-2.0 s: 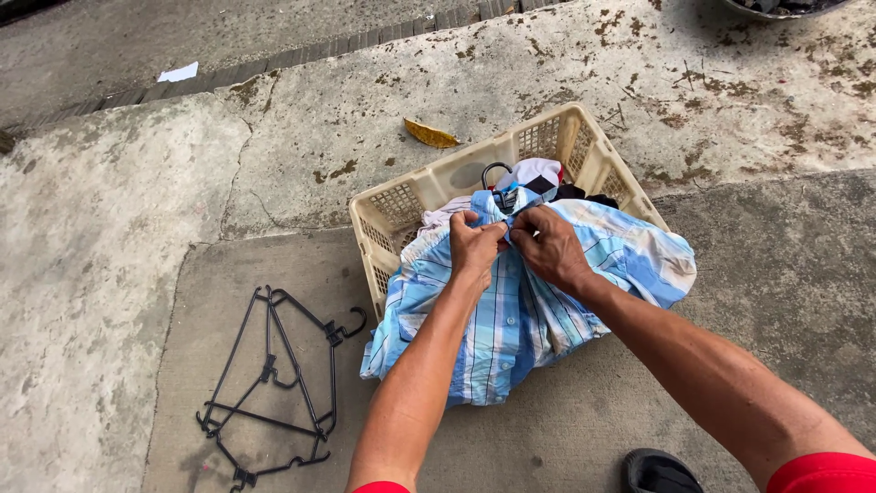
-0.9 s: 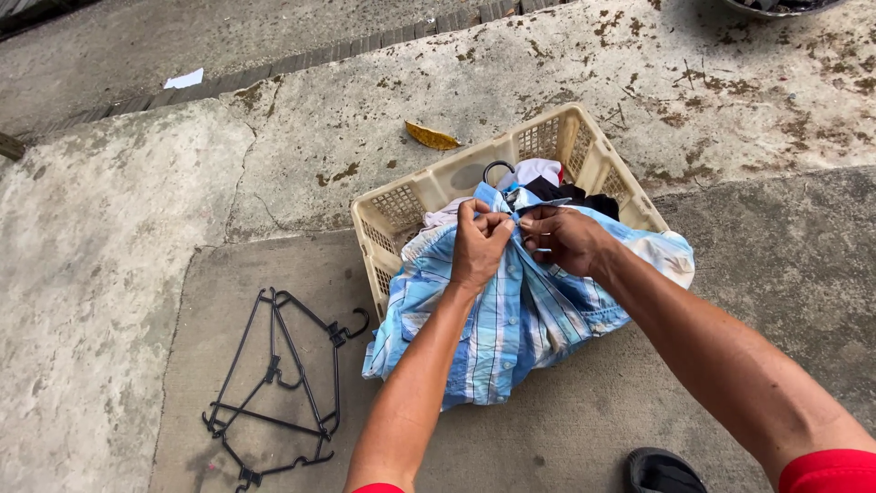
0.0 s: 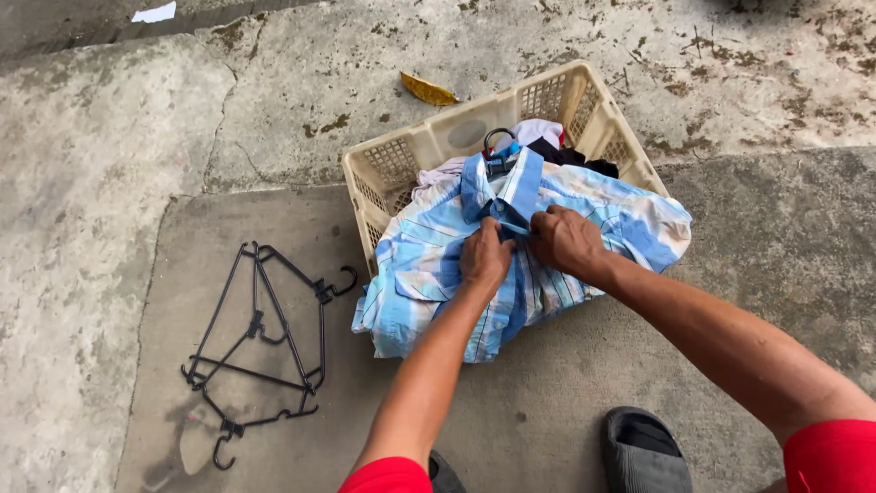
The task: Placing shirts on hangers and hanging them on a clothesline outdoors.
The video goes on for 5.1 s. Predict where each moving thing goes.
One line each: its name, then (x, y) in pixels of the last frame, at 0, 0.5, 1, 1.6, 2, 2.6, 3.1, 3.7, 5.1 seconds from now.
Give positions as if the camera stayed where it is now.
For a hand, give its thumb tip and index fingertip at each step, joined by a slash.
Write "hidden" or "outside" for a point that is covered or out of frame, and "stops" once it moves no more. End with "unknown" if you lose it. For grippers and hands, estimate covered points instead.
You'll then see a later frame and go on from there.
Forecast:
left hand: (512, 243)/(498, 231) (508, 231)/(504, 220) (506, 231)/(501, 215) (507, 227)/(495, 209) (507, 230)/(504, 213) (503, 231)/(512, 213) (508, 234)/(525, 223) (504, 228)/(497, 211) (499, 225)/(481, 203)
right hand: (534, 241)/(538, 230) (531, 218)/(535, 215) (526, 224)/(527, 212) (520, 229)/(521, 221) (519, 222)/(522, 216) (532, 220)/(534, 205) (530, 213)/(531, 213) (525, 219)/(525, 218) (512, 240)/(511, 226)

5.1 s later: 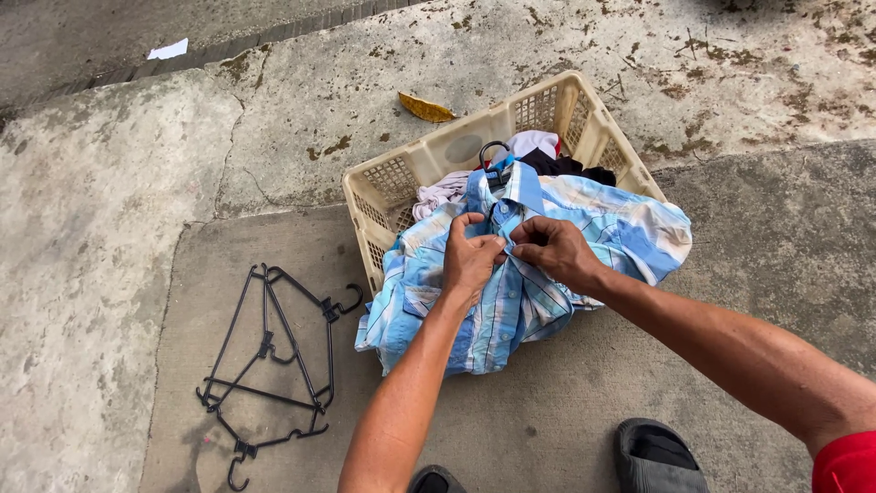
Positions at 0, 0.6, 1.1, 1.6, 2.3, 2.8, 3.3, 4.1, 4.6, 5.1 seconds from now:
left hand: (498, 239)/(479, 218) (498, 242)/(480, 223) (505, 247)/(484, 214) (495, 237)/(486, 220) (501, 238)/(475, 221) (488, 236)/(482, 229) (506, 299)/(505, 288) (508, 256)/(502, 233) (498, 255)/(492, 233) (501, 255)/(495, 230)
right hand: (511, 254)/(509, 240) (514, 255)/(510, 244) (515, 253)/(512, 245) (512, 247)/(513, 241) (512, 242)/(514, 235) (526, 291)/(528, 266) (537, 271)/(537, 258) (521, 241)/(516, 214) (522, 244)/(515, 221) (520, 248)/(513, 225)

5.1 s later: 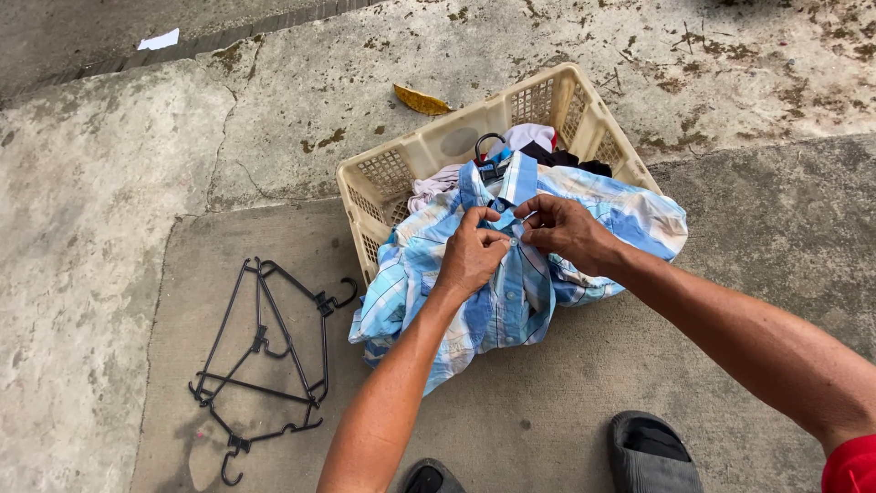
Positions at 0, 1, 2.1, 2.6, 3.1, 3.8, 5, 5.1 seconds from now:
left hand: (504, 246)/(498, 221) (517, 246)/(502, 214) (502, 230)/(489, 199) (469, 198)/(445, 185) (512, 268)/(513, 257) (494, 254)/(497, 237) (501, 243)/(492, 218) (502, 242)/(492, 216)
right hand: (523, 239)/(516, 216) (515, 250)/(508, 208) (518, 232)/(518, 211) (488, 283)/(501, 240) (524, 250)/(524, 239) (525, 244)/(526, 238) (521, 230)/(518, 217) (518, 231)/(516, 218)

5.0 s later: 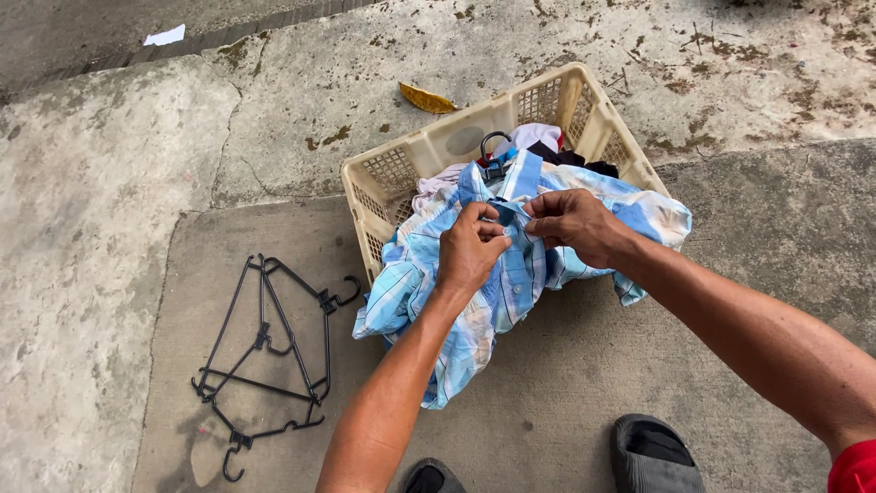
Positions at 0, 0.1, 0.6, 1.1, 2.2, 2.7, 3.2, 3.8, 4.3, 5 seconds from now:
blue plaid shirt: (505, 255) (505, 255) (505, 253) (505, 255) (508, 255) (508, 255) (507, 255) (508, 257) (506, 255) (496, 239)
left hand: (506, 243)/(498, 219) (508, 243)/(498, 216) (506, 240)/(494, 213) (505, 245)/(494, 216) (505, 246)/(495, 200) (502, 236)/(486, 215) (510, 238)/(504, 226) (505, 230)/(491, 212) (497, 227)/(474, 213) (487, 173)/(457, 145)
right hand: (526, 231)/(524, 218) (524, 232)/(522, 219) (521, 237)/(515, 226) (531, 237)/(517, 233) (520, 247)/(519, 237) (512, 238)/(514, 230) (521, 245)/(525, 234) (515, 234)/(515, 227) (518, 232)/(515, 219) (535, 220)/(522, 196)

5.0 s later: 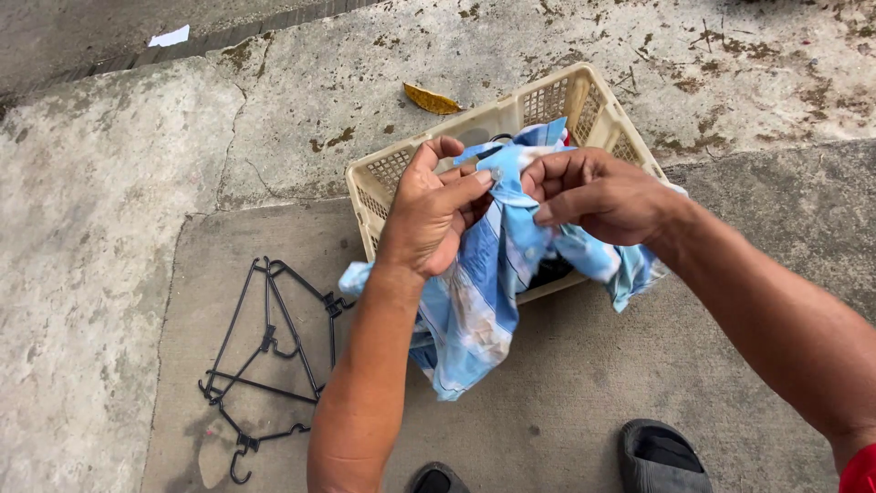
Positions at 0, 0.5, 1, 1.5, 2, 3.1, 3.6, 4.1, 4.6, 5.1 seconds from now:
blue plaid shirt: (501, 240) (500, 263) (508, 263) (501, 263) (506, 268) (510, 261) stops
left hand: (493, 174)/(462, 146) (490, 247)/(483, 246) (506, 264)/(499, 241) (510, 266)/(503, 223) (522, 240)/(523, 222) (537, 262)/(514, 233) (524, 251)/(505, 224) (532, 250)/(506, 221) (528, 252)/(504, 224) (528, 261)/(508, 225)
right hand: (540, 221)/(527, 197) (561, 246)/(556, 240) (534, 248)/(530, 254) (571, 258)/(559, 220) (565, 257)/(540, 228) (558, 241)/(554, 239) (551, 246)/(545, 241) (546, 253)/(541, 246) (547, 258)/(544, 250) (547, 262)/(544, 256)

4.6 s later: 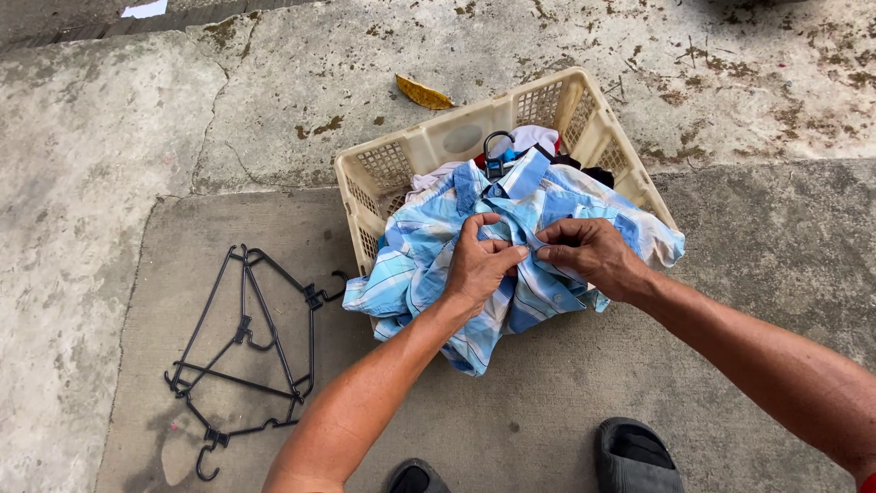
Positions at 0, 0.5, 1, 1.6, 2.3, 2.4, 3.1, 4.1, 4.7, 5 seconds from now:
left hand: (521, 249)/(496, 220) (520, 258)/(500, 220) (517, 247)/(489, 208) (512, 248)/(484, 219) (511, 251)/(486, 211) (511, 251)/(489, 213) (512, 249)/(491, 224) (513, 243)/(489, 228) (463, 194)/(438, 189) (505, 228)/(475, 221)
right hand: (541, 256)/(538, 248) (540, 259)/(537, 254) (527, 267)/(531, 250) (524, 263)/(525, 254) (520, 263)/(523, 251) (519, 262)/(525, 248) (523, 261)/(525, 251) (523, 252)/(523, 246) (518, 261)/(517, 258) (518, 245)/(522, 224)

